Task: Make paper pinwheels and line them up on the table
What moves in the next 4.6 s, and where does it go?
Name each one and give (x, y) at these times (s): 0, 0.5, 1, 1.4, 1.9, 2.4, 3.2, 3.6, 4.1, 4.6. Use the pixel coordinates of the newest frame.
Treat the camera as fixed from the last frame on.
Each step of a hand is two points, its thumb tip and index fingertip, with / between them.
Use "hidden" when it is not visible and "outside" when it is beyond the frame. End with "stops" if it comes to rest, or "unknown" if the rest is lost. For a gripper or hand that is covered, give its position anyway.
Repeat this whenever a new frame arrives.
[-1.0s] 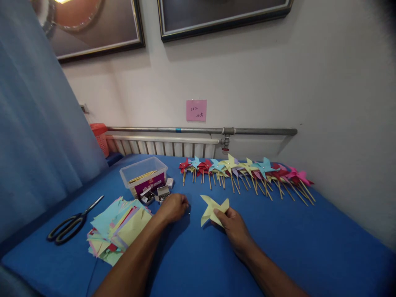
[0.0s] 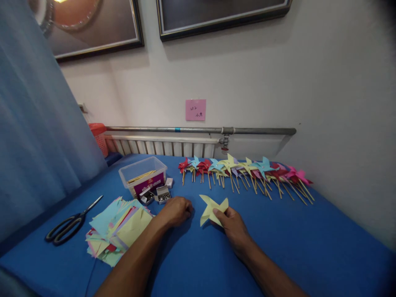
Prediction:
left hand: (186, 214)/(191, 215) (191, 208)/(191, 211) (191, 207)/(189, 211) (188, 210)/(192, 211) (185, 210)/(192, 211) (187, 215)/(192, 218) (211, 212)/(211, 215) stops

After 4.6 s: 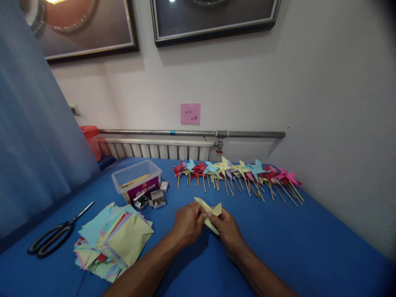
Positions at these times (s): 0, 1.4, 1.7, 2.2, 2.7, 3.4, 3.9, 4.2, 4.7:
left hand: (203, 214)/(203, 218) (201, 211)/(201, 216) (200, 211)/(201, 215) (201, 210)/(199, 213) (205, 212)/(201, 214) (202, 213)/(201, 218) (205, 255)/(210, 264) (201, 254)/(206, 260) (207, 259)/(212, 264)

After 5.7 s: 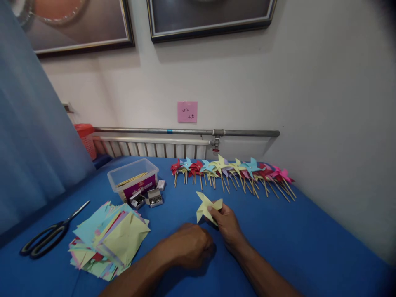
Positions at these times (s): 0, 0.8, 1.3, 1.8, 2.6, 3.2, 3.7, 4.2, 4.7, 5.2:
pale yellow paper pinwheel head: (207, 207) (208, 206) (208, 207) (205, 211) (205, 211) stops
left hand: (205, 253)/(209, 259) (201, 243)/(204, 247) (204, 231)/(208, 235) (200, 208)/(200, 212) (200, 209)/(196, 209) (205, 212)/(196, 212) (203, 212)/(198, 212) (204, 213)/(201, 214) (204, 211)/(200, 213) (171, 180)/(172, 181)
right hand: (207, 204)/(208, 205) (207, 204)/(208, 205) (207, 205)/(209, 205) (203, 207)/(203, 206) (204, 208)/(202, 208) (202, 209)/(204, 210) (201, 212)/(204, 211) (199, 211)/(198, 208) stops

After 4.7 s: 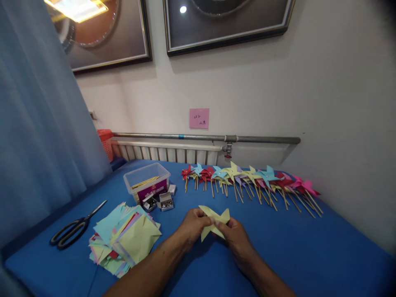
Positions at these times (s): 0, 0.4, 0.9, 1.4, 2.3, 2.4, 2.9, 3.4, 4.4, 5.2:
pale yellow paper pinwheel head: (213, 222) (214, 220) (215, 221) (216, 221) (221, 214) stops
small metal thumbtack: hidden (213, 220) (215, 221) (215, 221) (221, 214) (221, 214) (222, 214) hidden hidden hidden
thin wooden stick: hidden hidden hidden (156, 163) (207, 220) (208, 220) (209, 220) (209, 217) (210, 220) hidden
left hand: (216, 219)/(212, 221) (183, 185)/(184, 187) (152, 181)/(151, 183) (161, 171)/(163, 173) (206, 221)/(207, 228) (206, 221)/(207, 228) (208, 221)/(209, 228) (206, 219)/(207, 224) (207, 222)/(209, 230) (206, 223)/(208, 230)
right hand: (213, 218)/(210, 216) (214, 218)/(213, 216) (215, 219)/(215, 217) (216, 218)/(217, 217) (221, 212)/(224, 211) stops

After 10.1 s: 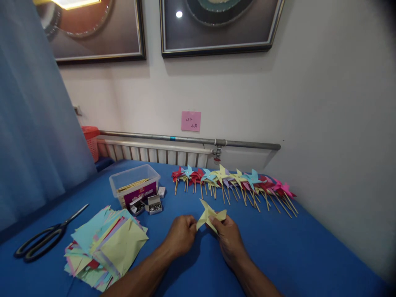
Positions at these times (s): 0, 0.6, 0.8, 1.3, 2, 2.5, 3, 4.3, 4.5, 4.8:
pale yellow paper pinwheel head: (210, 215) (210, 215) (210, 215) (210, 215) (210, 215) (210, 214) (210, 214) (200, 196) (200, 195) (204, 198)
left hand: (195, 226)/(195, 233) (195, 225)/(195, 234) (194, 226)/(196, 233) (194, 225)/(196, 233) (195, 226)/(195, 233) (196, 225)/(195, 234) (198, 225)/(196, 234) (200, 212)/(192, 221) (200, 212)/(193, 221) (203, 215)/(198, 222)
right hand: (209, 215)/(211, 214) (209, 215)/(212, 214) (209, 214)/(212, 213) (209, 214)/(212, 213) (209, 214)/(212, 213) (209, 213)/(212, 213) (210, 213)/(214, 212) (191, 230)/(195, 234) (191, 231)/(195, 233) (194, 226)/(197, 232)

